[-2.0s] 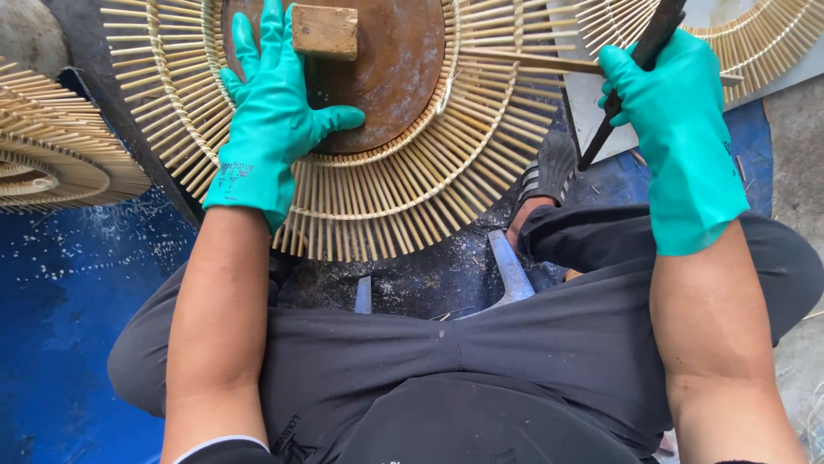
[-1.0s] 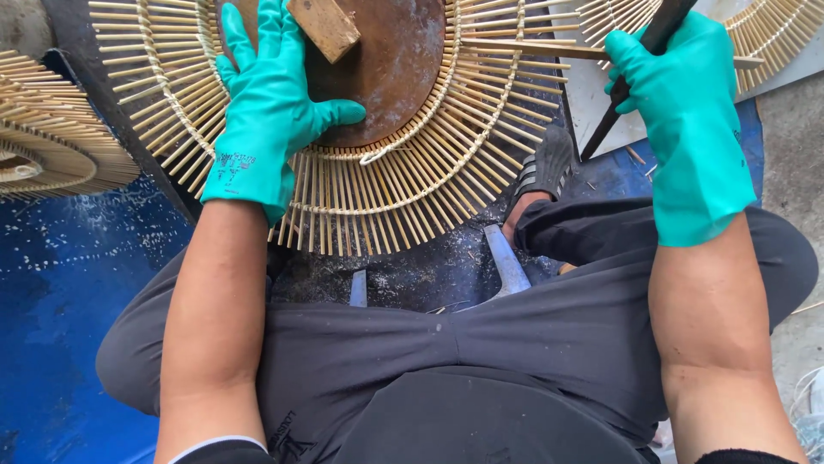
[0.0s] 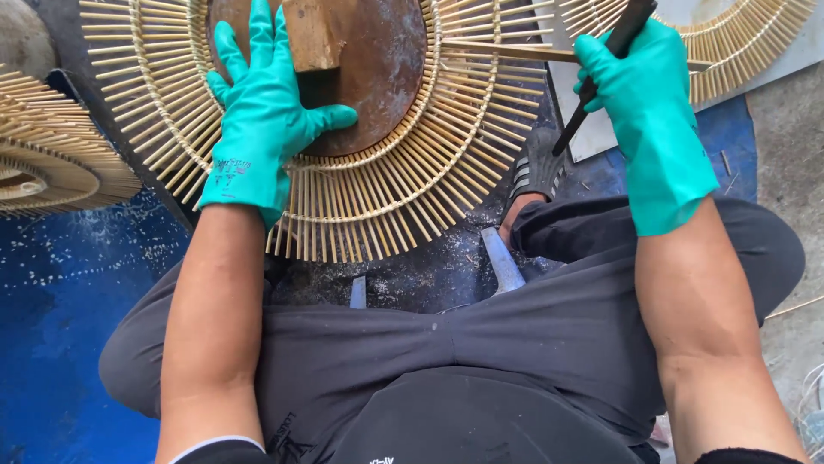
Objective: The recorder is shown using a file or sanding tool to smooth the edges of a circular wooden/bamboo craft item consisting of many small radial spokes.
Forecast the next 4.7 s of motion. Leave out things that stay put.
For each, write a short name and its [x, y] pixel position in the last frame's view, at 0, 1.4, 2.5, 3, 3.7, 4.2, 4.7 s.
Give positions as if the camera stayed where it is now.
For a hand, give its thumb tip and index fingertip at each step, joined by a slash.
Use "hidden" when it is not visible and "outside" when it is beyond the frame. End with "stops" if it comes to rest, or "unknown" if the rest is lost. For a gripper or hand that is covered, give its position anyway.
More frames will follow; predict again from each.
long dark metal blade tool: [609, 58] [614, 45] [670, 84] [624, 53] [638, 54] [603, 62] [621, 59]
thin bamboo stick: [573, 55] [569, 50] [488, 107] [570, 69] [589, 59] [565, 61] [583, 56]
left hand: [351, 127]/[272, 9] [344, 118]/[282, 5] [339, 131]/[264, 8] [343, 128]/[257, 15] [313, 124]/[272, 24] [338, 121]/[261, 9] [322, 125]/[274, 25]
right hand: [580, 41]/[589, 49] [586, 36]/[594, 43] [547, 81]/[549, 84] [583, 55]/[592, 61] [602, 47]/[609, 57] [576, 49]/[583, 59] [593, 37]/[600, 45]

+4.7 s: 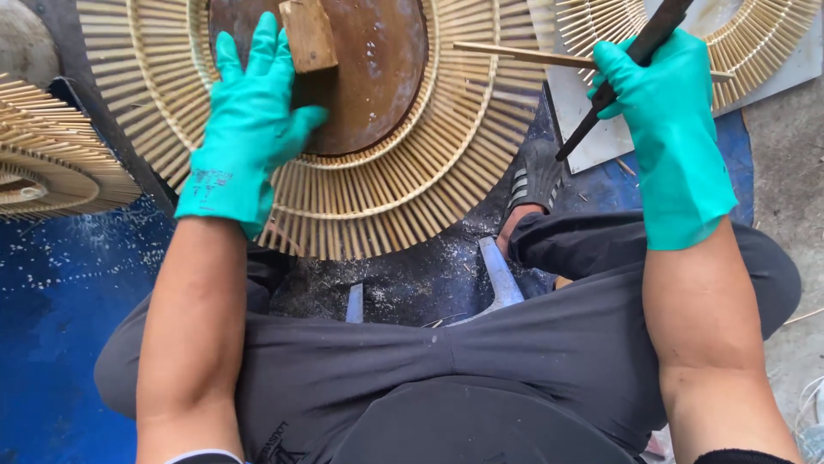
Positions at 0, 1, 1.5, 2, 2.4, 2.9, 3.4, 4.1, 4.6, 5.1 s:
small wooden block: [309, 35] [310, 30] [304, 26] [318, 28] [317, 30] [320, 44] [318, 35] [325, 40] stops
long dark metal blade tool: [628, 67] [643, 55] [664, 73] [641, 58] [619, 65] [656, 70] [628, 67] [623, 73] [629, 74] [616, 79]
thin bamboo stick: [590, 63] [550, 38] [489, 87] [600, 58] [582, 62] [616, 65] [590, 64] [588, 66] [589, 81] [581, 73]
left hand: [326, 126]/[281, 26] [343, 110]/outside [331, 120]/[269, 1] [352, 125]/[280, 14] [350, 123]/[270, 0] [349, 129]/[282, 18] [351, 128]/[266, 3] [361, 139]/[282, 19] [337, 143]/[288, 25] [358, 141]/[290, 28]
right hand: [601, 45]/[608, 53] [598, 41]/[588, 37] [565, 69]/[566, 67] [610, 43]/[615, 52] [592, 51]/[602, 58] [626, 51]/[631, 60] [599, 54]/[606, 63] [599, 53]/[607, 59] [596, 66]/[605, 69] [592, 61]/[601, 65]

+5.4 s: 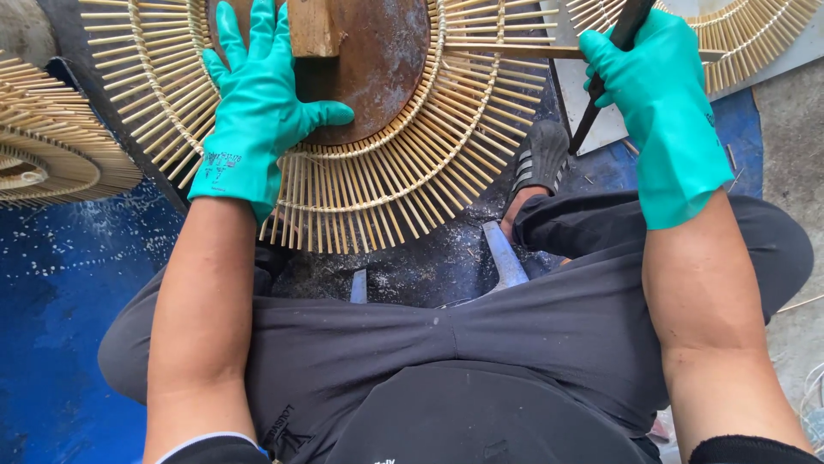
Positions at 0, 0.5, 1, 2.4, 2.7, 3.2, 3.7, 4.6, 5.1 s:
round bamboo spoked frame with brown center disc: [319, 43] [311, 48] [312, 52] [307, 43] [313, 48] [306, 43] [310, 36] [295, 30] [305, 33]
small wooden block: [313, 24] [303, 29] [303, 30] [301, 26] [307, 28] [296, 21] [298, 14] [291, 15] [294, 9]
long dark metal blade tool: [614, 54] [684, 64] [627, 86] [693, 46] [662, 83] [657, 72] [613, 43] outside [658, 64]
thin bamboo stick: [579, 52] [621, 51] [460, 109] [559, 78] [494, 104] [469, 97] [565, 53] [519, 58] [478, 63]
left hand: [348, 125]/[275, 3] [335, 115]/[264, 4] [333, 108]/[267, 6] [338, 109]/[253, 6] [342, 111]/[256, 14] [334, 113]/[258, 5] [340, 114]/[261, 7] [340, 111]/[248, 7] [334, 115]/[256, 2]
right hand: [587, 38]/[599, 43] [632, 43]/[623, 41] [520, 75]/[523, 81] [596, 34]/[587, 35] [537, 58]/[537, 62] [544, 60]/[548, 57] [580, 40]/[589, 48] [564, 34]/[562, 38] [557, 57]/[551, 56]

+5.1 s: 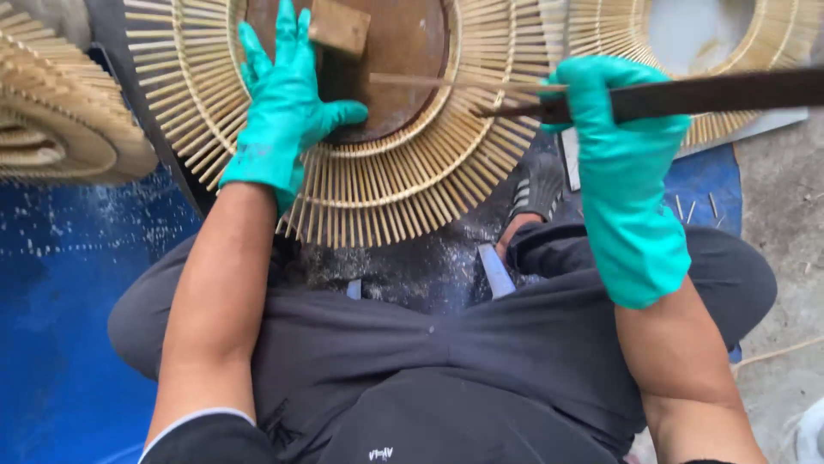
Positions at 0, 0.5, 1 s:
long dark metal blade tool: [663, 99] [665, 78] [630, 67]
thin bamboo stick: [509, 86] [608, 91] [574, 89]
right hand: [579, 86]/[572, 86] [621, 73]/[625, 84] [586, 78]/[595, 85]

